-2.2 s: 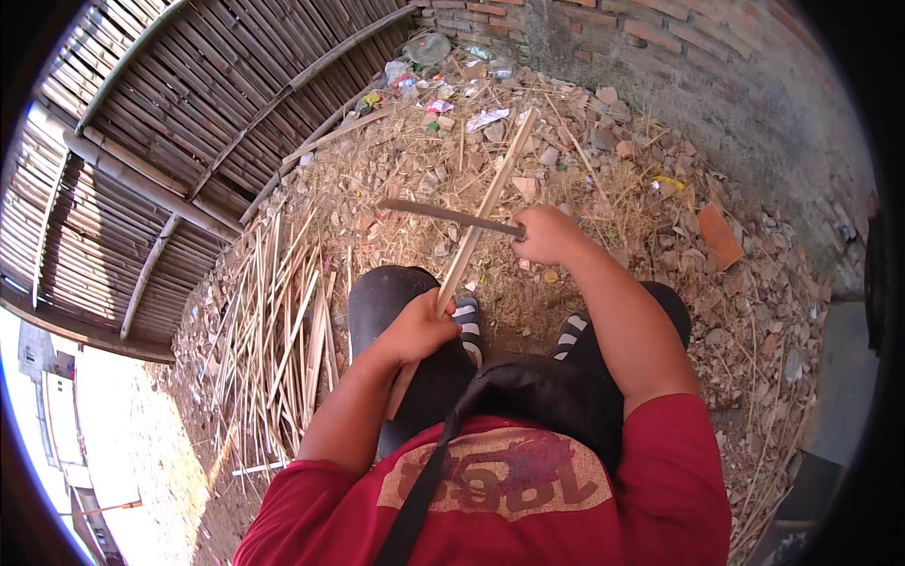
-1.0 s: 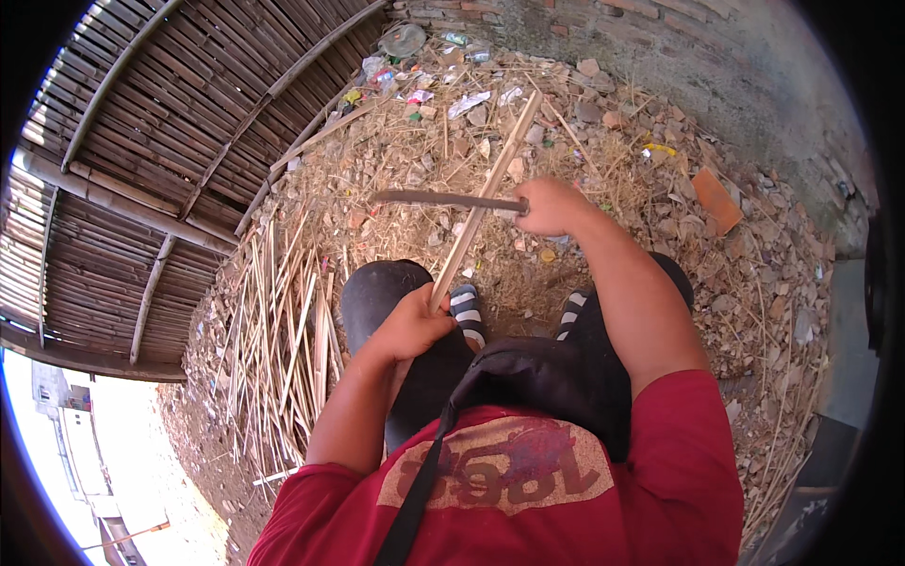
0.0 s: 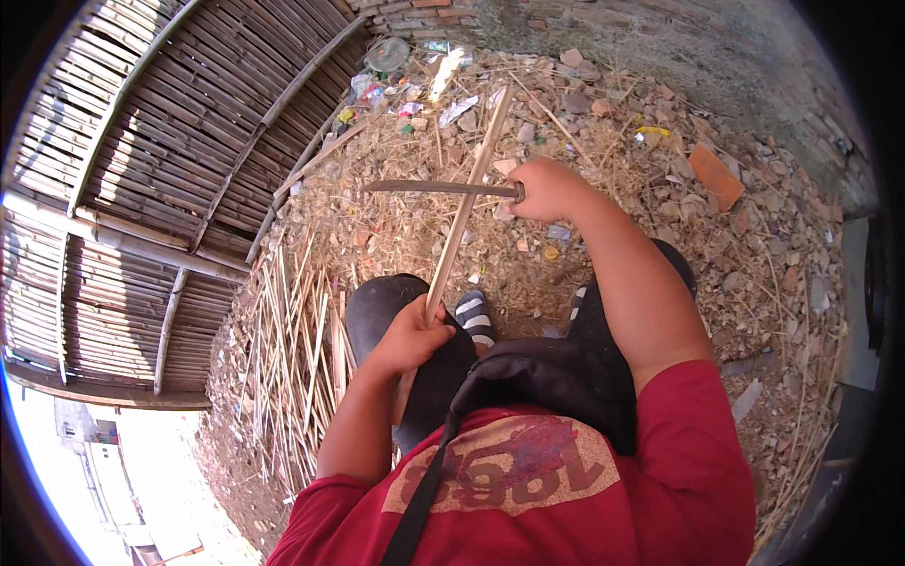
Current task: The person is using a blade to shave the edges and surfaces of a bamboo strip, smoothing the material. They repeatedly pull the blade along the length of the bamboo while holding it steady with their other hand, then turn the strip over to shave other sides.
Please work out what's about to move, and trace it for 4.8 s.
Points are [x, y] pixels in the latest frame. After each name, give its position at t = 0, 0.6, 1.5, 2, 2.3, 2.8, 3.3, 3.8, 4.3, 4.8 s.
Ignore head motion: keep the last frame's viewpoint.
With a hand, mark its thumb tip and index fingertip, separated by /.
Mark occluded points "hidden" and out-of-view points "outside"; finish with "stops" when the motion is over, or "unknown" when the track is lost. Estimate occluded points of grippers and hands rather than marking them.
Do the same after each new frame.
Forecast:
dark machete blade: [458, 188] [461, 181] [446, 208] [450, 212] [437, 233] [454, 220] [472, 190] [497, 157] [483, 172] [460, 199]
left hand: [454, 328]/[440, 316] [451, 323]/[424, 323] stops
right hand: [516, 212]/[522, 198] [508, 216]/[518, 198] [499, 240]/[503, 215] [501, 241]/[506, 221] [494, 248]/[502, 225] [506, 237]/[514, 218] [538, 216]/[538, 200] [527, 215]/[538, 207] [524, 218]/[537, 215] [513, 234]/[524, 213]

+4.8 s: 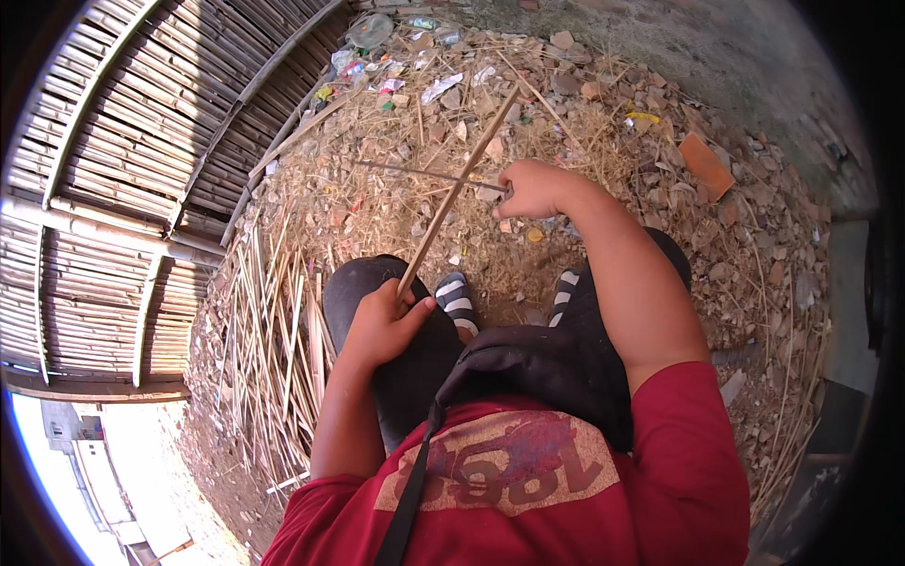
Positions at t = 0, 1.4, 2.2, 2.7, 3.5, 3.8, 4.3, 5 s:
dark machete blade: [447, 177] [434, 211] [434, 182] [462, 133] [451, 152] [444, 162] [427, 205] [419, 207]
flat pale bamboo strip: [445, 207] [453, 204] [440, 204] [441, 197] [431, 191] [425, 190] [429, 194] [432, 198]
left hand: [432, 302]/[407, 306] [429, 309]/[406, 310] [425, 308]/[405, 310] [418, 298]/[408, 303] [407, 291]/[405, 289] [415, 300]/[401, 290] [430, 320]/[397, 309] [423, 313]/[400, 307]
right hand: [502, 214]/[513, 193] [503, 224]/[510, 203] [494, 215]/[502, 190] [511, 180]/[523, 168] [506, 189]/[518, 173] [503, 197]/[509, 177] [489, 222]/[498, 203] [482, 229]/[491, 213]

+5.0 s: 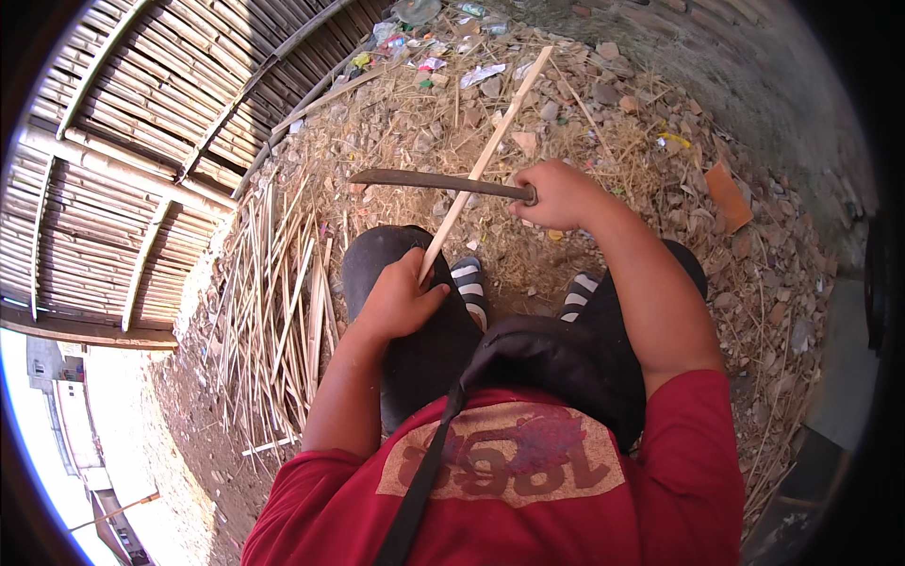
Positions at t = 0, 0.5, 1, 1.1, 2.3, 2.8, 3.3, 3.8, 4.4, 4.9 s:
dark machete blade: [458, 183] [448, 206] [441, 220] [445, 220] [486, 140] [474, 170] [471, 167] [479, 153] [482, 147] [467, 180]
right hand: [518, 215]/[528, 201] [513, 219]/[518, 209] [500, 229]/[514, 215] [503, 227]/[518, 213] [524, 192]/[540, 181] [520, 206]/[541, 198] [521, 204]/[543, 193] [530, 195]/[544, 184] [532, 187]/[542, 181] [523, 203]/[540, 193]

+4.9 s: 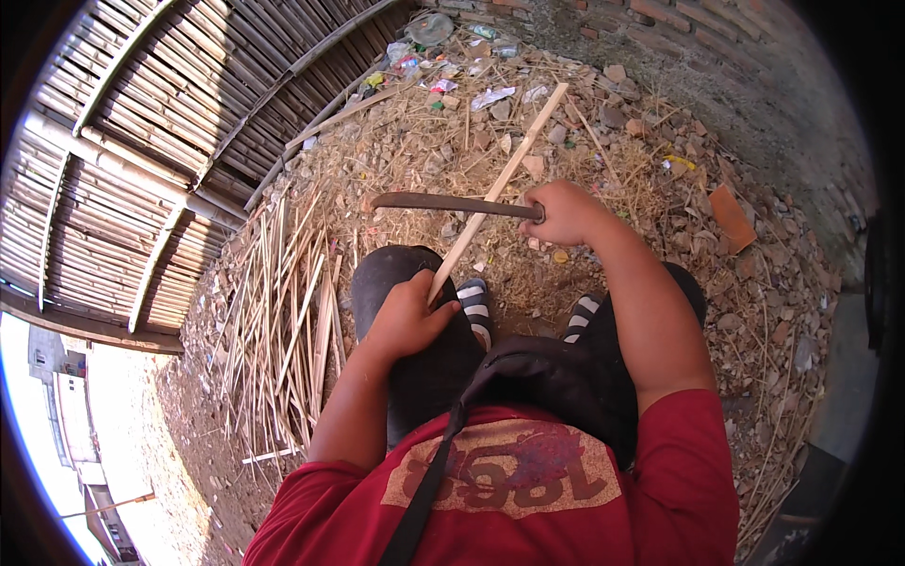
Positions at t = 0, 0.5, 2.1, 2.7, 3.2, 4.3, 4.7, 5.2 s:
dark machete blade: [472, 205] [472, 199] [522, 130] [505, 159] [521, 125] [492, 190] [477, 206] [483, 213]
left hand: [456, 307]/[433, 299] [456, 306]/[431, 299] [437, 306]/[427, 299] [439, 308]/[429, 298] [446, 311]/[428, 303] [465, 294]/[437, 296] [455, 303]/[430, 296] [457, 303]/[430, 295]
right hand: [526, 228]/[543, 218] [525, 226]/[538, 214] [545, 198]/[557, 194] [534, 218]/[547, 202] [538, 194]/[550, 197] [544, 228]/[551, 210] [536, 232]/[537, 216] [543, 235]/[544, 220]

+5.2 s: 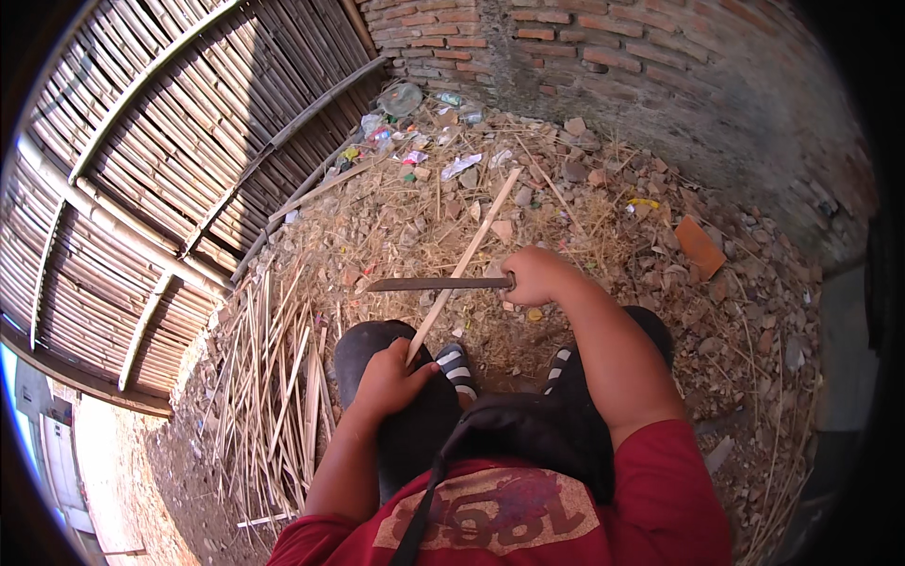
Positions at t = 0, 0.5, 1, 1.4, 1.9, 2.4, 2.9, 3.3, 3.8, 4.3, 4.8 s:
dark machete blade: [454, 283] [455, 264] [457, 261] [451, 281] [466, 232] [485, 209] [485, 223] [471, 251] [468, 241] [444, 293] [472, 248]
flat pale bamboo strip: [455, 276] [457, 272] [459, 273] [461, 274] [433, 261] [446, 266] [456, 272] [464, 277] [462, 274] stops
right hand: [511, 298]/[512, 283] [508, 292]/[511, 280] [508, 294]/[508, 276] [505, 307]/[507, 283] [506, 281]/[512, 271] [514, 261]/[526, 253] [514, 273]/[527, 257] [512, 287]/[522, 271] [503, 291]/[516, 271] [501, 303]/[503, 283] [519, 291]/[518, 278]

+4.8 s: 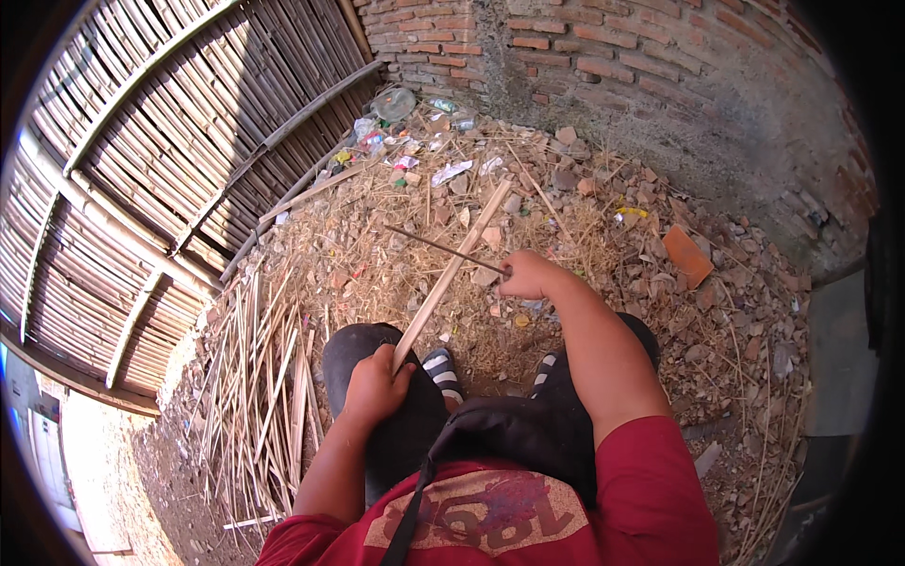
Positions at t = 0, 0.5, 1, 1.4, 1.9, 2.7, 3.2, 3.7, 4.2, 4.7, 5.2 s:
dark machete blade: [458, 253] [490, 218] [497, 193] [575, 173] [621, 173] [587, 170] [587, 266] [589, 271] [579, 272] stops
flat pale bamboo strip: [443, 283] [449, 293] [444, 281] [445, 278] [329, 269] [248, 422] [256, 433] stops
left hand: [413, 368]/[393, 364] [410, 375]/[393, 371] [412, 369]/[394, 368] [399, 367]/[381, 377] [314, 356]/[298, 348] [286, 443]/[260, 437] [371, 480]/[354, 475] [367, 473]/[350, 472] [365, 471]/[353, 471] [407, 478]/[397, 471] [356, 461]/[337, 457]
right hand: [505, 297]/[504, 284] [512, 269]/[519, 260] [509, 255]/[519, 256] [545, 205]/[551, 220] [586, 183]/[585, 200] [564, 199]/[571, 215] [602, 288]/[612, 281] [611, 298]/[621, 289] [599, 295]/[610, 287] stops

